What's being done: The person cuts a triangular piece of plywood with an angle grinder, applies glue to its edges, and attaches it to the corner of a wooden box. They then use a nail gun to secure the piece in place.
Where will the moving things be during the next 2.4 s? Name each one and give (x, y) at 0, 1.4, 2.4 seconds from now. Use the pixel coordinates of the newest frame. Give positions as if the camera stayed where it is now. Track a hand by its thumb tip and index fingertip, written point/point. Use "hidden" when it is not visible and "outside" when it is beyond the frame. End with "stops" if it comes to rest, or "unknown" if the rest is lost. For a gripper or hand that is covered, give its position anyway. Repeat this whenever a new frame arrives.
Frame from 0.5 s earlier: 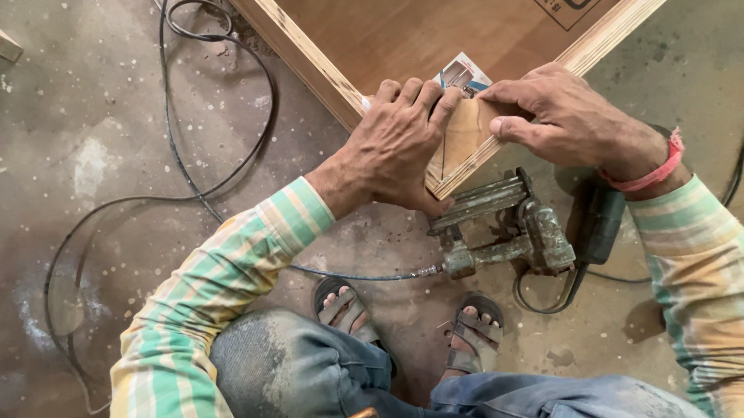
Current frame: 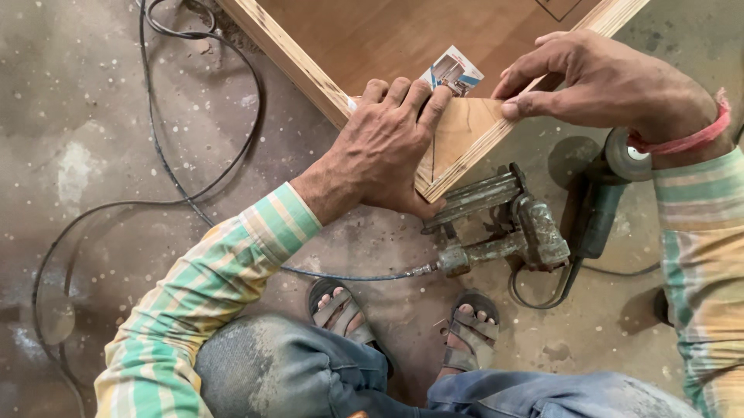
right hand: (508, 117)/(501, 97) (475, 148)/(482, 108) (508, 113)/(517, 109)

